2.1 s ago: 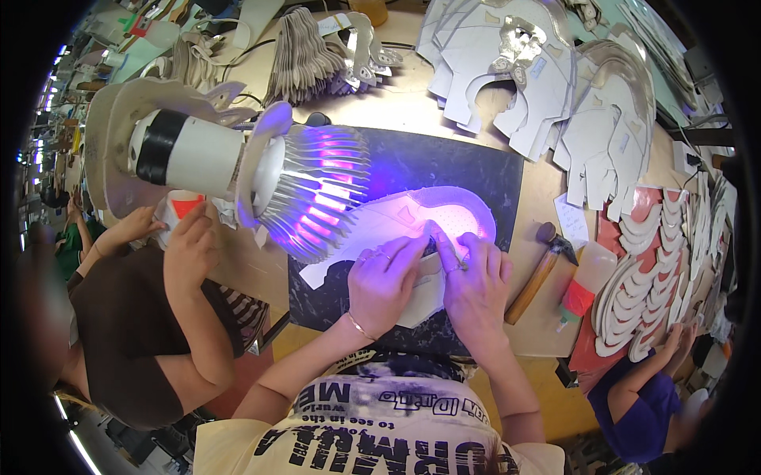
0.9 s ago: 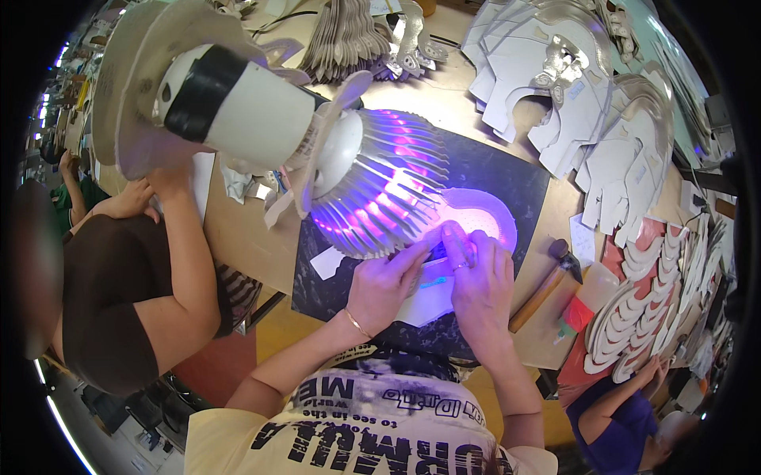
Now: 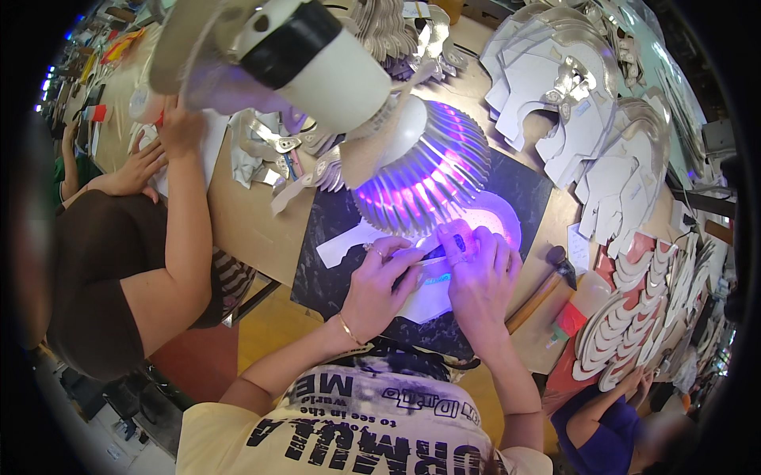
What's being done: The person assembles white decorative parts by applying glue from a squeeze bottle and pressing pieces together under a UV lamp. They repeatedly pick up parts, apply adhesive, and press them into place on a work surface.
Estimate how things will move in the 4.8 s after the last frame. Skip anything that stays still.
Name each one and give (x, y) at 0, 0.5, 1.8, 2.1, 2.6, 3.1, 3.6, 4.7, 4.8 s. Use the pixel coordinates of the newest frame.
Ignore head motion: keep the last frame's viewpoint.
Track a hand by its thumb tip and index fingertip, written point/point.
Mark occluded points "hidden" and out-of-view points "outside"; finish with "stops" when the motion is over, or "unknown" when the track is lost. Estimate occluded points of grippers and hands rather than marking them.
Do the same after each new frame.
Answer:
white shoe upper with metallic trim: (438, 247) (426, 249) (417, 247) (417, 246) (424, 243) (426, 241) (434, 235) (455, 231) (462, 248)
left hand: (414, 269)/(422, 250) (402, 278)/(412, 254) (408, 288)/(407, 252) (407, 287)/(404, 250) (404, 287)/(409, 252) (404, 287)/(409, 251) (399, 283)/(409, 249) (393, 255)/(397, 240) (388, 323)/(387, 316)
right hand: (464, 263)/(447, 227) (463, 271)/(440, 239) (432, 286)/(420, 255) (425, 286)/(417, 255) (422, 295)/(420, 276) (415, 293)/(417, 286) (410, 285)/(416, 276) (504, 196)/(513, 167) (497, 197)/(509, 169)

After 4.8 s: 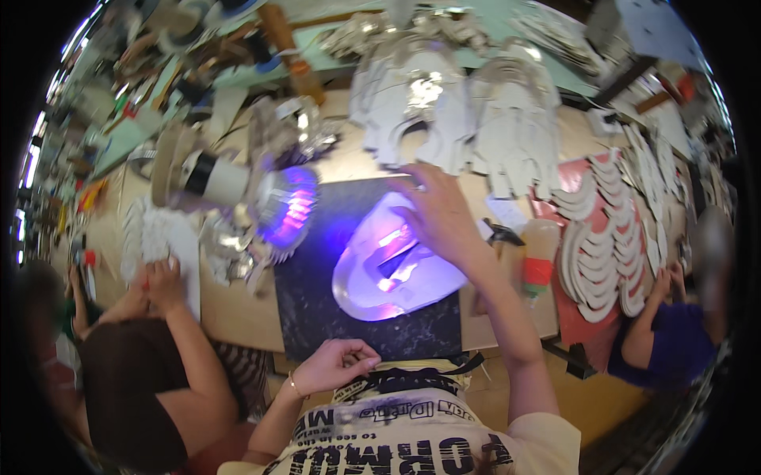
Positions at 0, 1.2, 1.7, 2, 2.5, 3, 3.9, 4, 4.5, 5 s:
white shoe upper with metallic trim: (392, 261) (393, 262) (390, 263) (392, 263) (393, 263) (396, 261) (401, 249) (403, 247) (405, 261) (405, 259)
left hand: (372, 350)/(372, 347) (388, 291)/(365, 251) (383, 295)/(372, 271) (383, 299)/(377, 275) (387, 300)/(378, 269) (385, 306)/(382, 273) (394, 300)/(387, 264) (396, 294)/(389, 260) (388, 290)/(385, 260) (388, 290)/(383, 262)
right hand: (399, 210)/(395, 185) (411, 288)/(398, 276) (390, 268)/(402, 262) (390, 265)/(401, 259) (387, 266)/(398, 259) (388, 267)/(398, 259) (398, 258)/(405, 252) (402, 249)/(410, 236) (427, 75)/(454, 56) (420, 68)/(437, 56)

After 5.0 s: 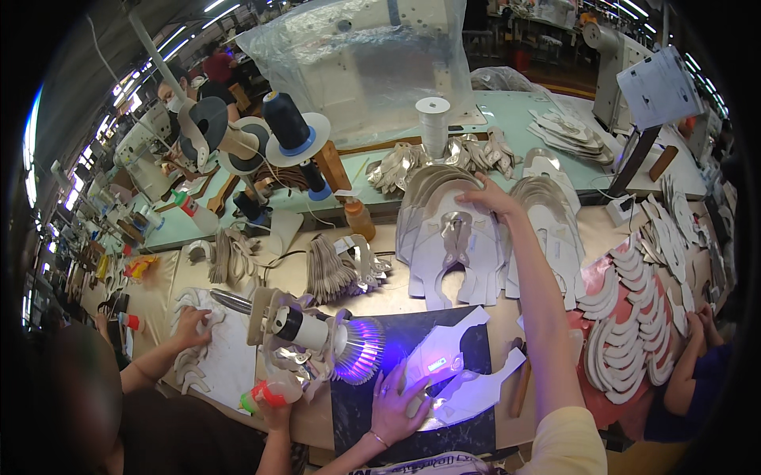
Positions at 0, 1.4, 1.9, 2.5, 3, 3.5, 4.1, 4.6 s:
white shoe upper with metallic trim: (447, 375) (429, 374) (429, 371) (433, 373) (434, 371) (434, 374) (445, 377) (446, 377)
stack of white shoe uppers with metallic trim: (452, 234) (630, 296) (663, 327) (662, 328) (667, 313) (670, 302) (684, 279) (666, 239)
left hand: (431, 402)/(428, 378) (406, 394)/(405, 374) (405, 394)/(403, 374) (408, 395)/(406, 375) (408, 398)/(407, 376) (410, 400)/(409, 378) (422, 399)/(426, 377) (426, 400)/(432, 382)
right hand: (457, 200)/(470, 180) (656, 309)/(649, 291) (669, 347)/(669, 331) (665, 350)/(665, 334) (671, 337)/(669, 322) (674, 330)/(669, 316) (685, 310)/(678, 302) (675, 284)/(670, 277)

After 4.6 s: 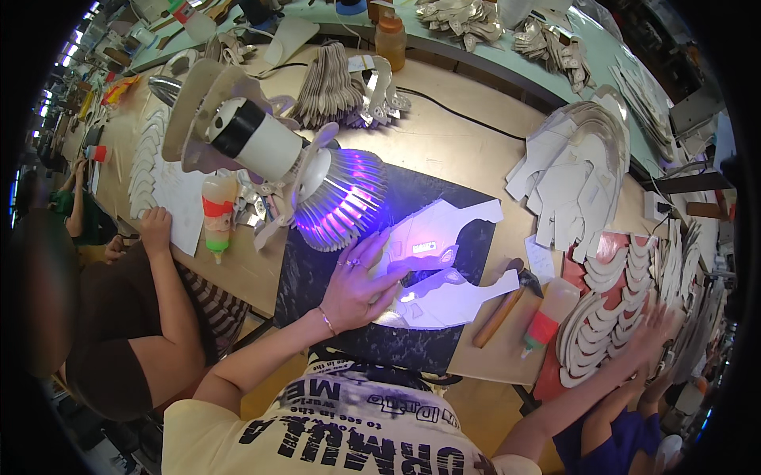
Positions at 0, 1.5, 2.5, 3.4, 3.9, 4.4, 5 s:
left hand: (394, 286)/(409, 266) (390, 298)/(402, 268) (384, 301)/(397, 276) (387, 301)/(407, 268) (393, 301)/(415, 264) (389, 302)/(412, 266) (398, 302)/(430, 264)
right hand: (662, 319)/(661, 308) (436, 260)/(443, 242) (412, 289)/(409, 280) (420, 271)/(439, 251) (424, 274)/(445, 251) (438, 269)/(462, 244) (438, 267)/(463, 249)

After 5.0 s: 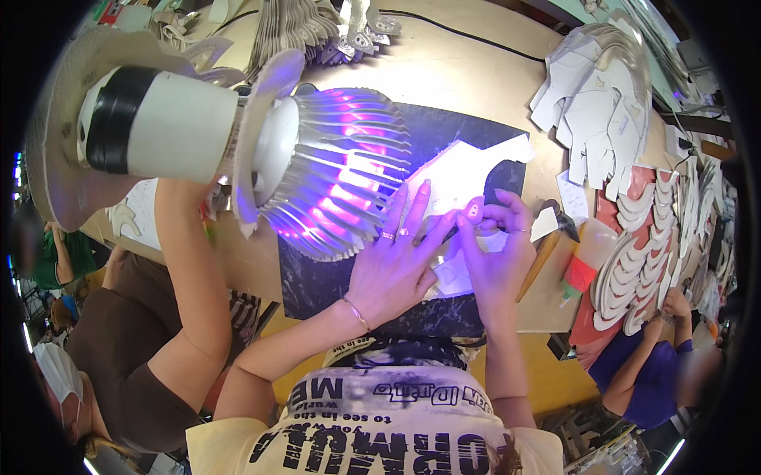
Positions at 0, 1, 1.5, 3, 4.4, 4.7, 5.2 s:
white shoe upper with metallic trim: (449, 216) (447, 217) (447, 212) (439, 203) (439, 199) stops
wooden-handled hammer: (545, 247) (545, 247) (545, 247) (545, 247) (504, 228) (538, 215) (480, 200)
left hand: (421, 264)/(453, 216) (435, 266)/(459, 215) (433, 262)/(455, 214) (367, 166)/(372, 130) (414, 284)/(413, 248) unknown
right hand: (462, 219)/(489, 195) (473, 225)/(476, 202) (473, 223)/(472, 199) (498, 226)/(510, 227) (499, 237)/(510, 204) (509, 221)/(522, 184) (473, 207)/(486, 178)

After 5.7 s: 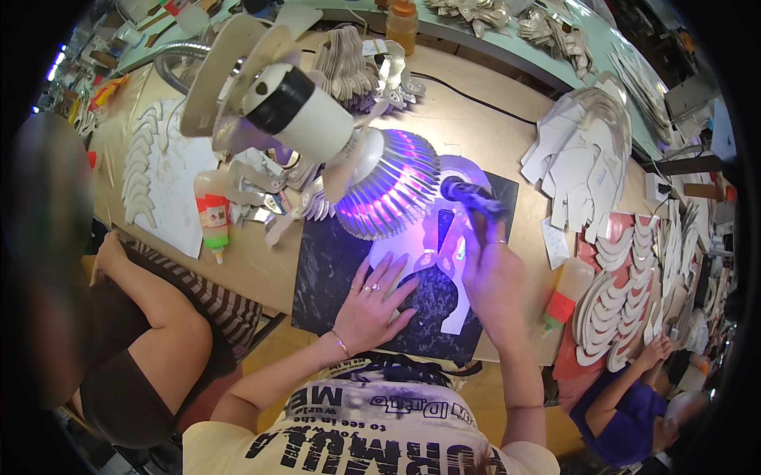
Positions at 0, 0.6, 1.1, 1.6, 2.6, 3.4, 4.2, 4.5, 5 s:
white shoe upper with metallic trim: (436, 233) (435, 232) (438, 238) (482, 166) (486, 85) stops
wooden-handled hammer: (478, 223) (476, 239) (544, 260) (546, 280) stops
plain white shoe upper: hidden (590, 170) (590, 170) (590, 170) (613, 162) (455, 247) (460, 249) (457, 251) (452, 253)
glue squeeze bottle with red band: (567, 293) (567, 293) (567, 293) (567, 293) (567, 293) (568, 288) (540, 222) (528, 216) (508, 234)
left hand: (412, 313)/(414, 281) (395, 302)/(391, 268) (362, 243)/(357, 221) (368, 242)/(361, 230) (382, 244)/(385, 228) (410, 258)/(410, 222) (428, 272)/(423, 225) unknown
right hand: (461, 241)/(475, 215) (472, 254)/(481, 232) (529, 251)/(546, 237) (522, 174)/(534, 165) (632, 172)/(646, 170) (550, 282)/(583, 276) (513, 209)/(535, 201) (502, 202)/(523, 195) (480, 223)/(506, 212)

